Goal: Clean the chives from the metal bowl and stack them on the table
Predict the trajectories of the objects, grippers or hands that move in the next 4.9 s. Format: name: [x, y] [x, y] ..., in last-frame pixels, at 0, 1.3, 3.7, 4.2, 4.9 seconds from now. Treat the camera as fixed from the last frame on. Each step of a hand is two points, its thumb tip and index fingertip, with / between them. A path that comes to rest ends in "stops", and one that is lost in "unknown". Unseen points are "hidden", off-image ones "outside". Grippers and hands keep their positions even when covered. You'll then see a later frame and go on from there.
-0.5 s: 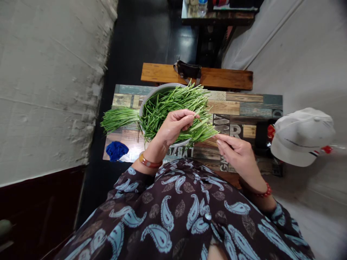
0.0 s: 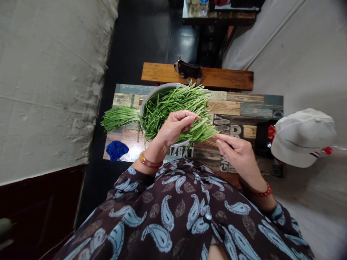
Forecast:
small bunch of green chives: [195, 132] [197, 121] [119, 144] [104, 132] [119, 150]
left hand: [198, 117]/[198, 122] [213, 96]/[205, 103] [112, 140]/[128, 138] [83, 167]/[120, 159] [139, 126]/[140, 124]
right hand: [217, 142]/[211, 137] [233, 94]/[220, 100] unknown

